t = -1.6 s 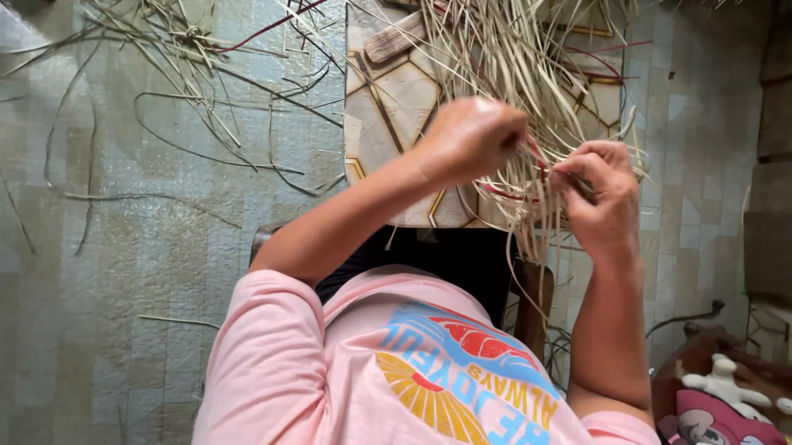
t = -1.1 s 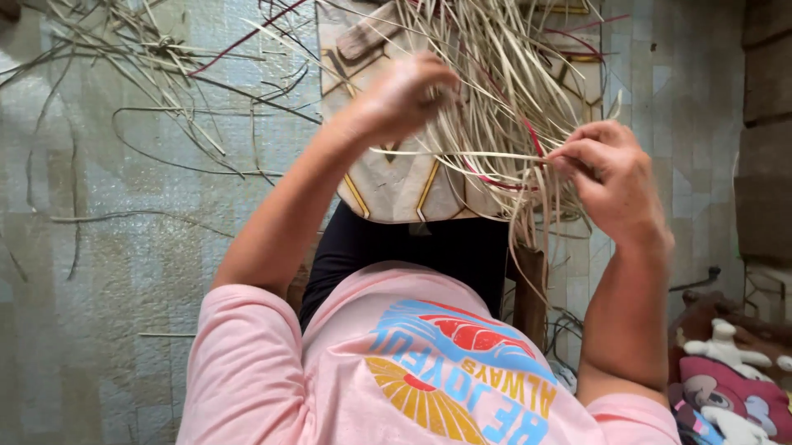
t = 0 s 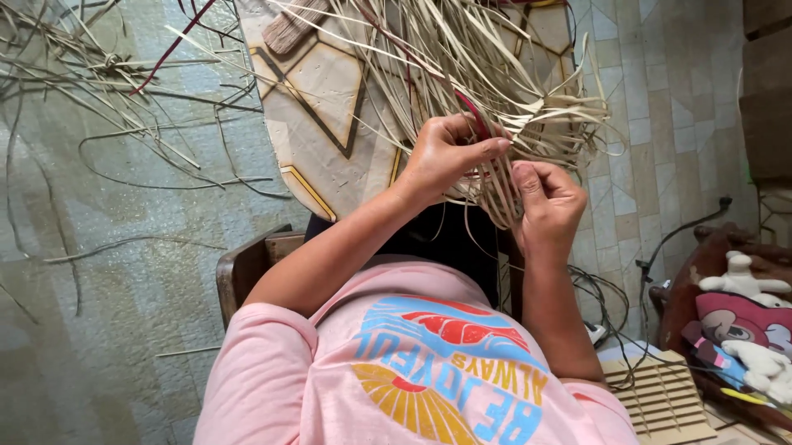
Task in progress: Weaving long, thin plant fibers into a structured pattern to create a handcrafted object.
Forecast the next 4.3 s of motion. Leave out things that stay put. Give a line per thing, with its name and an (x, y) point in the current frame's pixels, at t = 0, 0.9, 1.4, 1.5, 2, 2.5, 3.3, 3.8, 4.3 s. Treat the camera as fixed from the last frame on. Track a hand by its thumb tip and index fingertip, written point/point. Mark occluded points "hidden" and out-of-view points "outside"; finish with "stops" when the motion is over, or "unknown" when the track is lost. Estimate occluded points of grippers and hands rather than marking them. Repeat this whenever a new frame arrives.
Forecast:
partly woven straw piece with long beige and red strands: (501, 146) (505, 152) (501, 153) (499, 154) (506, 155) (498, 155) (498, 160) (502, 163) (500, 139)
left hand: (514, 146)/(505, 142) (524, 158)/(516, 158) (520, 162)/(506, 158) (514, 161)/(504, 162) (529, 174)/(518, 171) (503, 157)/(495, 161) (481, 156)/(463, 159) (486, 169)/(478, 175) (482, 133)/(481, 142)
right hand: (519, 161)/(519, 158) (520, 180)/(521, 180) (511, 180)/(510, 178) (515, 183)/(509, 181) (532, 145)/(528, 153) (511, 131)/(510, 141) (504, 152)/(505, 156) (500, 154)/(511, 158) (501, 112)/(507, 112)

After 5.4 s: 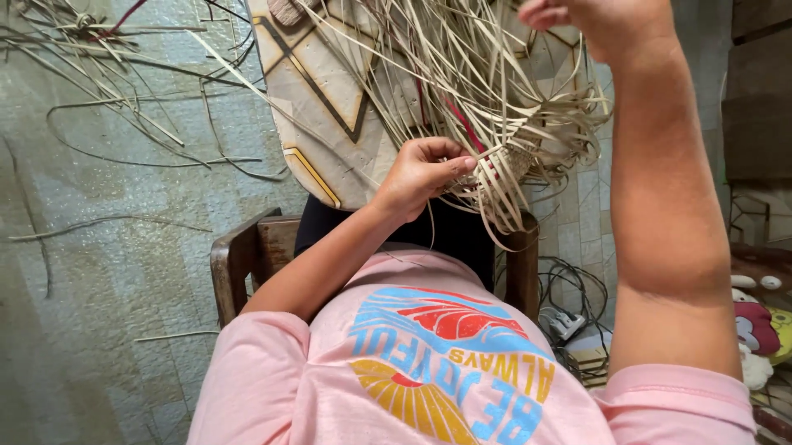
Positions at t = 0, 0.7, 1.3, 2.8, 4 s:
partly woven straw piece with long beige and red strands: (497, 146) (505, 152) (506, 154) (517, 159) (519, 149)
left hand: (475, 161)/(472, 166) (482, 159)/(479, 161) (489, 161)/(488, 163) (514, 155)/(515, 147) (520, 150)/(510, 157)
right hand: outside/(526, 6) (502, 134)/(486, 110) (508, 137)/(501, 128) (512, 130)/(509, 129) (499, 107)/(504, 103)

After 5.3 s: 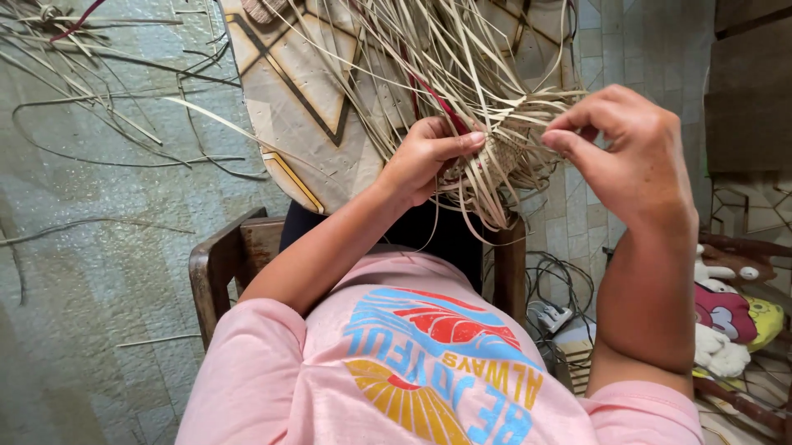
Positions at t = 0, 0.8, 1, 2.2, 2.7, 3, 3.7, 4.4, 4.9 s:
partly woven straw piece with long beige and red strands: (495, 138) (491, 156) (493, 152) (497, 148) (500, 160) stops
left hand: (482, 140)/(483, 137) (486, 148)/(482, 147) (484, 146)/(488, 142) (489, 142)/(492, 136) (495, 156)/(495, 151) (499, 160)/(497, 156) (487, 167)/(488, 165) (487, 174)/(495, 162) (482, 175)/(477, 176)
right hand: (542, 134)/(552, 132) (478, 127)/(484, 121) (478, 105)/(482, 110) (496, 72)/(507, 65) (512, 129)/(489, 90) (509, 126)/(492, 76) (498, 139)/(498, 139) (500, 122)/(505, 131) (526, 203)/(531, 196)

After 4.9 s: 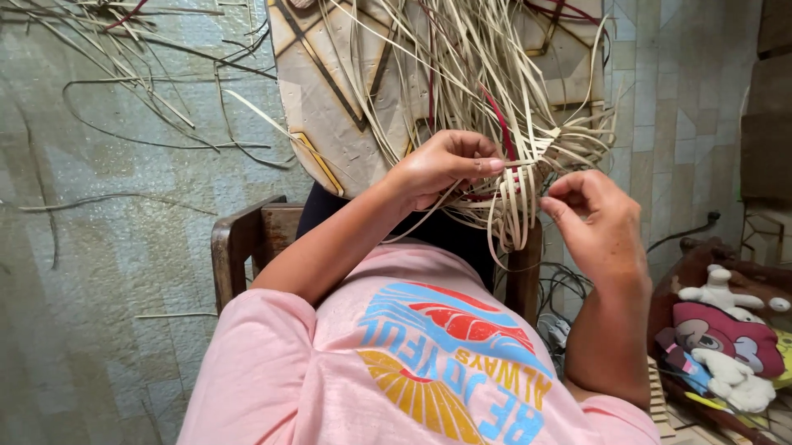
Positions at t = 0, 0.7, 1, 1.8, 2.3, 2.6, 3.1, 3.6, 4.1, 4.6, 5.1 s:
partly woven straw piece with long beige and red strands: (522, 155) (515, 171) (509, 173) (518, 169) (514, 161) (510, 136) (525, 117) (522, 115) (527, 124) (521, 139) (521, 133)
left hand: (504, 168)/(498, 170) (497, 181)/(499, 175) (500, 184)/(502, 180) (517, 172)/(518, 163) (511, 170)/(509, 163) (518, 146)/(520, 143) (520, 132)/(529, 131) (512, 117)/(513, 109) (526, 130)/(529, 127) (527, 141)/(530, 142) (523, 136)/(529, 137)
right hand: (545, 201)/(552, 194) (517, 180)/(514, 177) (509, 172)/(517, 170) (513, 150)/(519, 146) (523, 158)/(515, 149) (526, 135)/(535, 127) (518, 173)/(526, 177) (550, 133)/(567, 125) (520, 110)/(538, 100) (527, 125)/(523, 119) (526, 121)/(527, 110)

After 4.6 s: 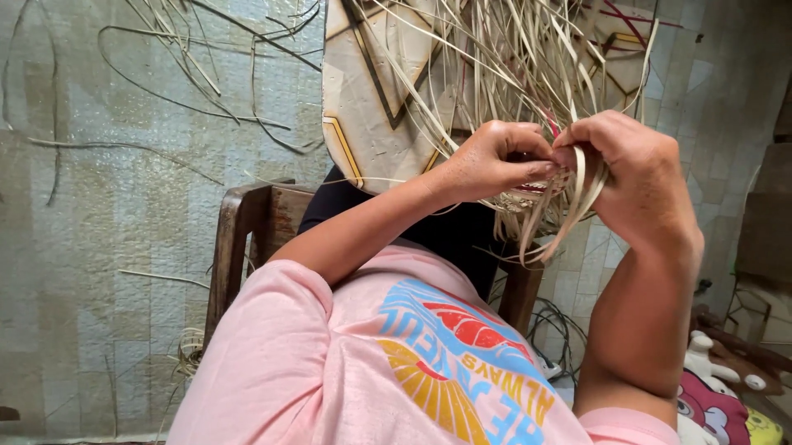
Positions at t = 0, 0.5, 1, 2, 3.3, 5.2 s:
partly woven straw piece with long beige and red strands: (551, 167) (551, 161) (548, 170) (556, 166) (551, 165) (546, 148)
left hand: (556, 169)/(558, 171) (552, 164)/(558, 167) (547, 182)/(552, 179) (545, 187)/(549, 180) (549, 183)/(553, 172) outside
right hand: (559, 154)/(558, 147) (560, 150)/(563, 139) (555, 194)/(554, 189) (535, 217)/(529, 210) (554, 167)/(557, 154) (548, 211)/(509, 205)

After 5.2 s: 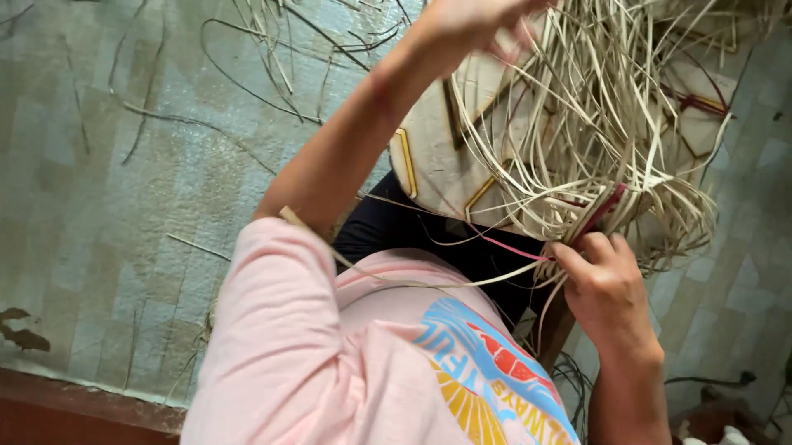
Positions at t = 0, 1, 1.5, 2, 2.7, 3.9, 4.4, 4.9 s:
partly woven straw piece with long beige and red strands: (600, 198) (602, 195) (617, 194) (612, 196) (596, 202) (605, 206) (606, 205) (611, 196)
left hand: outside (583, 169)/(588, 155) (608, 191)/(607, 182) (608, 201)/(609, 201) (606, 209)/(577, 206) (601, 217)/(596, 210) (611, 218)/(604, 214) (612, 195)/(608, 196)
right hand: (590, 259)/(551, 245) (575, 245)/(547, 239) (576, 263)/(546, 255) (639, 209)/(632, 205) (603, 181)/(616, 177) (604, 176)/(625, 174) (630, 181)/(631, 182) (601, 240)/(607, 233)

